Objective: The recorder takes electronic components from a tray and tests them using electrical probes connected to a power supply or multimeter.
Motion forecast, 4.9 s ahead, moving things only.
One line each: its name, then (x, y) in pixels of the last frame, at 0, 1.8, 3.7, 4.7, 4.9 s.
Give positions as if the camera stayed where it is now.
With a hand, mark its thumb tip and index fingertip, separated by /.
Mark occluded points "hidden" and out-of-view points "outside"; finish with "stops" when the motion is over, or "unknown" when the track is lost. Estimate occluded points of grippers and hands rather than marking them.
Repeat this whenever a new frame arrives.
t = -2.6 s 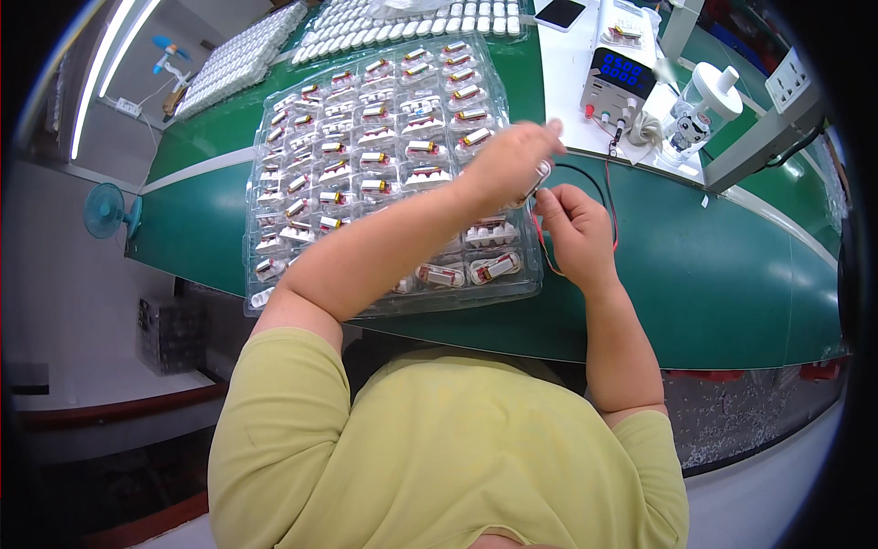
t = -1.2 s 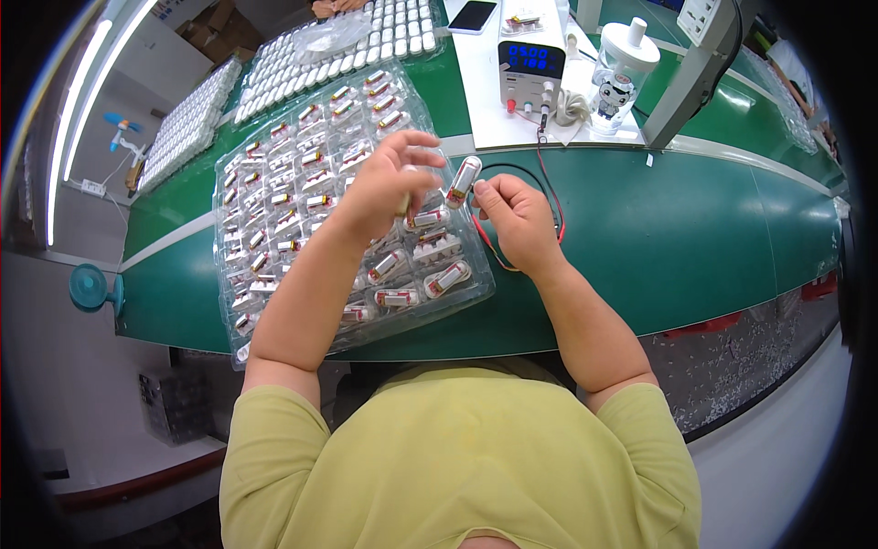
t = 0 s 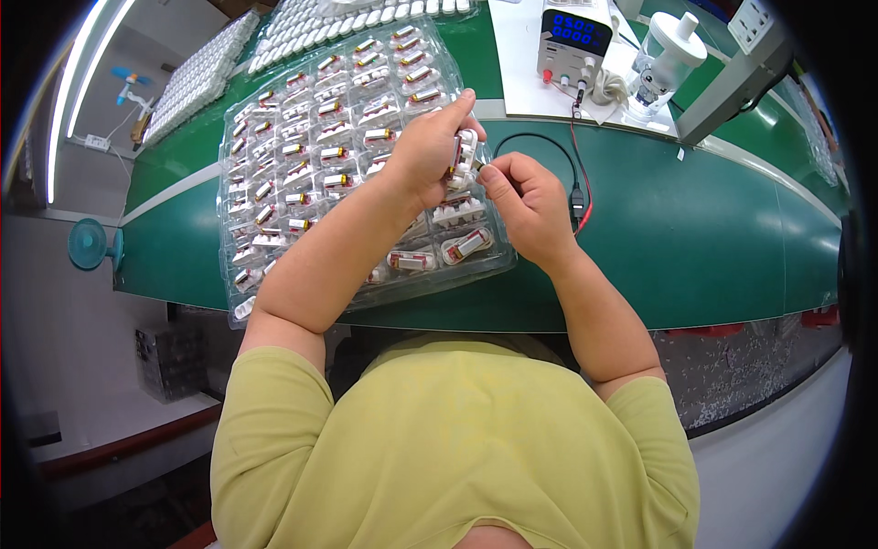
white battery module: (462, 158) (494, 140) (388, 109) (377, 132) (374, 137)
white battery module: hidden (385, 104) hidden (393, 132) (436, 211)
left hand: (465, 93)/(474, 133) (368, 105)/(388, 95) (388, 125)/(372, 104) (386, 122)/(398, 113) (435, 186)/(442, 172)
right hand: (487, 174)/(489, 182) (511, 153)/(508, 167) unknown

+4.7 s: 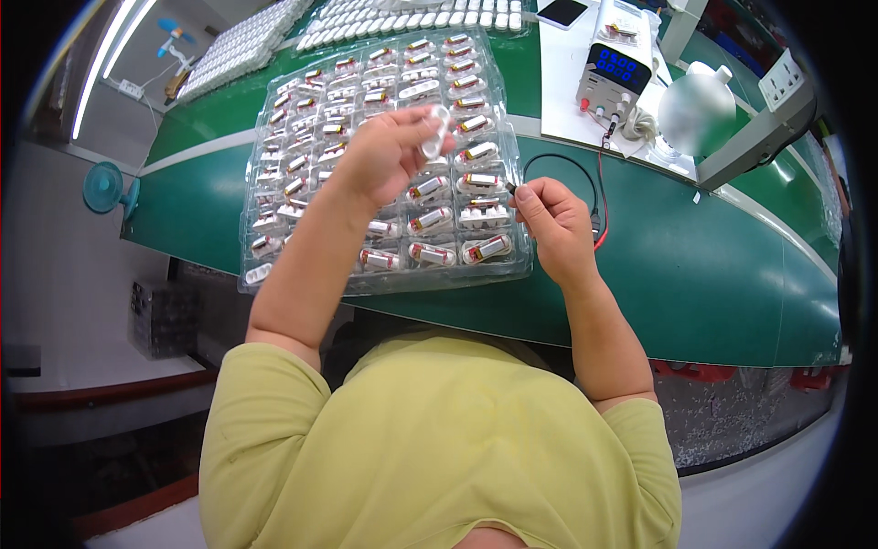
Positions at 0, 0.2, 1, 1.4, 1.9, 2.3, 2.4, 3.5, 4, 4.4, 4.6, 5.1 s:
black test cable with plug: (568, 159) (565, 165) (562, 169) (562, 168) (559, 166) (556, 163) (559, 164) (564, 164) (583, 185) (564, 167) stops
white battery module: (420, 127) (418, 132) (418, 132) (418, 132) (415, 120) (413, 111) (426, 140) hidden (437, 180) (472, 196) (490, 196) (490, 189)
white battery module: (436, 130) (466, 210) (478, 209) (498, 205) (517, 165) (515, 168) (518, 165) (411, 102) (419, 108) stops
left hand: (432, 119)/(443, 113) (469, 187)/(477, 176) (461, 171)/(498, 172) (494, 190)/(502, 177) (439, 128)/(438, 114) (423, 124)/(413, 118) (424, 136)/(416, 128) (411, 116)/(406, 101) (430, 110)/(474, 138) (471, 138)/(498, 154) (483, 156)/(501, 160) (481, 178)/(500, 174)
right hand: (520, 191)/(515, 205) (506, 209)/(502, 219) (491, 224)/(497, 226) (492, 228)/(499, 231) (525, 192)/(532, 188) (532, 189)/(538, 185) (530, 189)/(535, 190) (534, 191)/(537, 215) (506, 207)/(508, 221) (490, 225)/(495, 232) (512, 204)/(505, 221) (516, 200)/(515, 215)

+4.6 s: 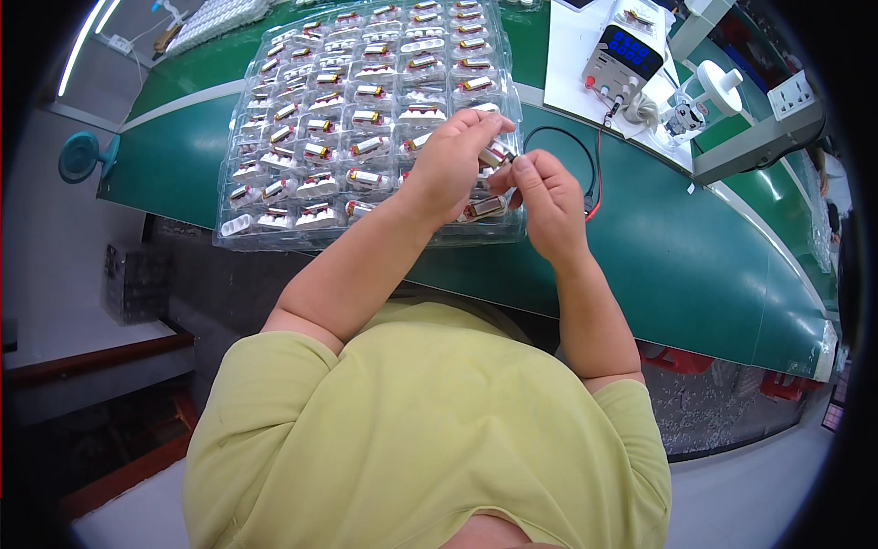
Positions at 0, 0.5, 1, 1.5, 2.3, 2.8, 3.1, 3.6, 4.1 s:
black test cable with plug: (569, 135) (572, 135) (572, 136) (572, 135) (575, 136) (567, 134) (571, 133) (576, 134) (588, 140)
white battery module: (423, 113) (423, 113) (423, 113) (423, 113) (423, 113) (423, 113) (419, 100) (414, 80) (488, 166)
white battery module: (491, 154) (492, 148) (502, 147) (505, 144) (512, 151) (539, 124) (530, 134) (541, 124) (501, 160)
left hand: (487, 114)/(504, 121) (484, 135)/(503, 134) (490, 137)/(510, 133) (494, 137)/(511, 128) (505, 152)/(513, 140) (432, 109)/(410, 110) (428, 118)/(412, 106) (394, 91)/(411, 77) (487, 176)/(521, 128)
right hand: (514, 165)/(504, 182) (517, 161)/(514, 178) (514, 161)/(511, 174) (523, 159)/(518, 174) (522, 168)/(523, 179) (540, 149)/(543, 151) (540, 153)/(549, 143) (541, 152)/(545, 151) (512, 169)/(515, 181)

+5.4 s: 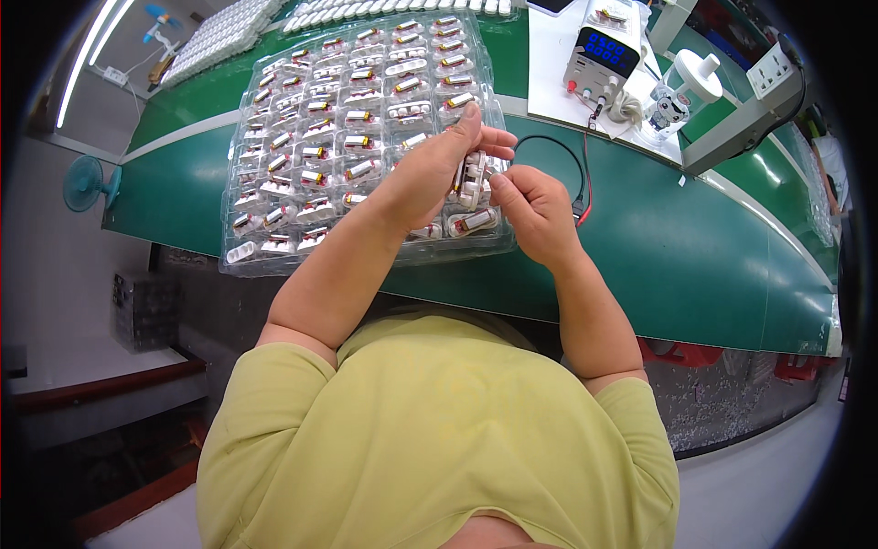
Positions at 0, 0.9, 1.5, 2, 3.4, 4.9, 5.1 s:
white battery module: (471, 178) (490, 176) (488, 176) hidden (473, 187) (412, 133) (412, 133)
white battery module: (413, 159) (413, 159) (413, 159) (413, 159) (453, 189) (468, 182) (471, 186)
left hand: (467, 107)/(513, 147) (490, 122)/(520, 152) (476, 118)/(517, 154) (512, 147)/(514, 153) (481, 208)/(497, 166) (458, 134)/(500, 144) (463, 138)/(502, 147)

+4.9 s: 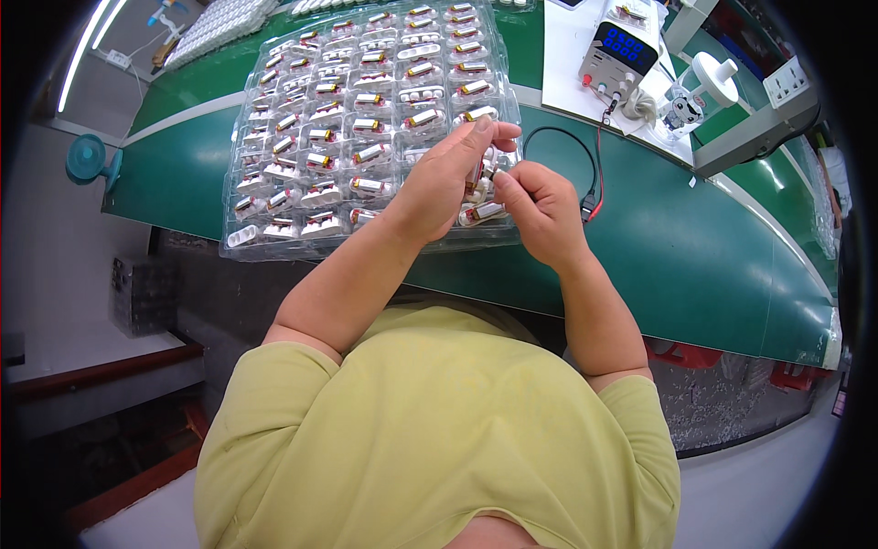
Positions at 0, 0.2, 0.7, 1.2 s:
white battery module: (481, 170) (485, 175) (500, 180) (492, 173)
left hand: (473, 121)/(515, 133) (479, 125)/(517, 137) (494, 143)/(519, 150) (479, 125)/(517, 136)

